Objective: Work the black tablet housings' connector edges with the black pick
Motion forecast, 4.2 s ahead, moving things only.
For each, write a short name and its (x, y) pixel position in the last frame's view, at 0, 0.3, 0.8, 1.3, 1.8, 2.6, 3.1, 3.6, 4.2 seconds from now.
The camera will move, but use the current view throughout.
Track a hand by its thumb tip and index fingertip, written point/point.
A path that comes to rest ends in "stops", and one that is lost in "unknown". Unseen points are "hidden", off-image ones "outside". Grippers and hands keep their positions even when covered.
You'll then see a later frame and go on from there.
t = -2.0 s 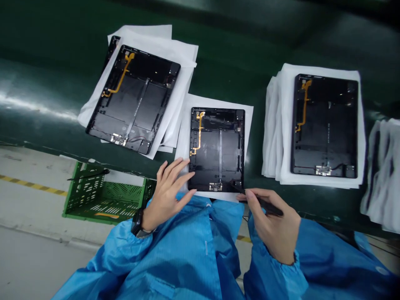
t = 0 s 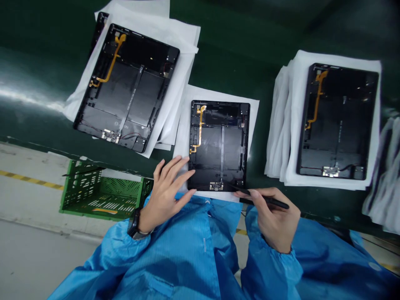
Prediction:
black pick tool: (262, 197) (262, 199) (247, 214) (255, 212) (253, 211) (261, 208) stops
right hand: (249, 191)/(250, 194) (247, 192)/(249, 196) (234, 204)/(235, 201) (241, 201)/(242, 200) (237, 199)/(239, 200) (245, 200)/(245, 195) (245, 201)/(242, 196) (243, 206)/(238, 200) (245, 205)/(241, 199)

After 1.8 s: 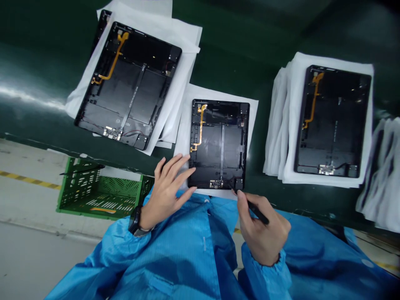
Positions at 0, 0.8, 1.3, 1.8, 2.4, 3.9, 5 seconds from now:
black pick tool: (252, 208) (260, 205) (260, 204) (258, 207) (259, 205) (269, 196) (233, 199)
right hand: (237, 196)/(238, 197) (244, 197)/(244, 193) (244, 198)/(242, 193) (243, 203)/(238, 197) (244, 202)/(240, 196) (255, 193)/(251, 188) (228, 195)/(216, 196)

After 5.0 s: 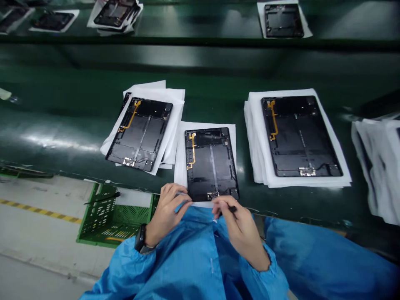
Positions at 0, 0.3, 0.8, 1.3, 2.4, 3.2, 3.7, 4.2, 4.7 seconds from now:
black pick tool: (226, 206) (198, 196) (192, 196) (195, 197) (194, 195) (193, 195) (194, 193) (196, 193) (207, 197)
left hand: (190, 200)/(192, 201) (190, 197)/(191, 197) (185, 198)/(188, 194) (185, 199)/(188, 197) (186, 200)/(188, 198) (184, 199)/(186, 196) (184, 199)/(186, 195) (188, 196)/(186, 188) (183, 199)/(183, 187)
right hand: (220, 202)/(212, 205) (199, 197)/(193, 195) (196, 196)/(193, 198) (196, 197)/(193, 198) (194, 195)/(192, 199) (194, 194)/(193, 197) (195, 194)/(194, 196) (195, 196)/(195, 193) (200, 196)/(199, 196)

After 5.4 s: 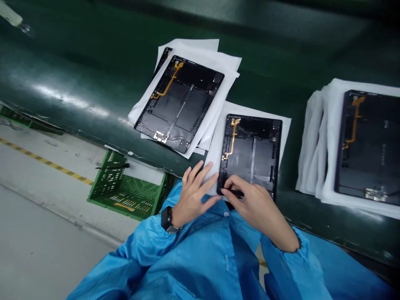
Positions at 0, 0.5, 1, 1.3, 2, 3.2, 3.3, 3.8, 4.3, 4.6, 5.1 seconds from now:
black pick tool: (234, 193) (234, 192) (237, 191) (235, 192) (232, 190) (254, 204) (255, 206) (251, 217) (249, 214) (246, 213) (252, 214)
right hand: (224, 190)/(225, 191) (225, 189)/(227, 193) (225, 188)/(229, 193) (225, 188)/(227, 193) (225, 188)/(226, 193) (239, 197)/(237, 194) (239, 199)/(237, 195) (237, 208)/(236, 204) (236, 207)/(235, 202) (235, 206)/(232, 201) (242, 206)/(239, 201)

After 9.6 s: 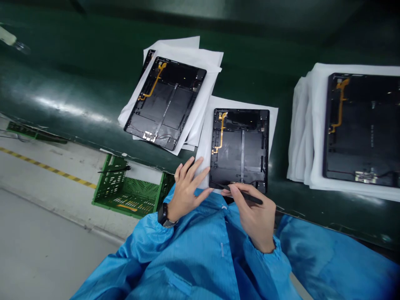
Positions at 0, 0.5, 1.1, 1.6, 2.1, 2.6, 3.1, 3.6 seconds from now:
black pick tool: (242, 194) (242, 194) (242, 195) (242, 204) (245, 197) (262, 200) (257, 211) (234, 200)
right hand: (232, 188)/(229, 186) (233, 188)/(229, 186) (231, 189)/(228, 188) (230, 197)/(224, 194) (232, 192)/(227, 191) (248, 192)/(244, 191) (242, 202)/(237, 196) (236, 213)/(226, 201)

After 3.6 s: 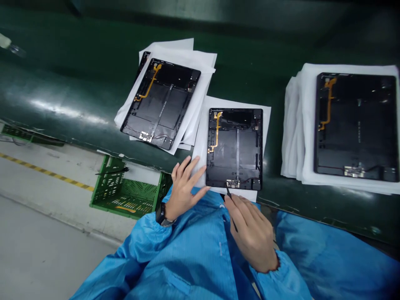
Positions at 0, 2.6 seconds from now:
black tablet housing with white foam sheet: (234, 148) (260, 158)

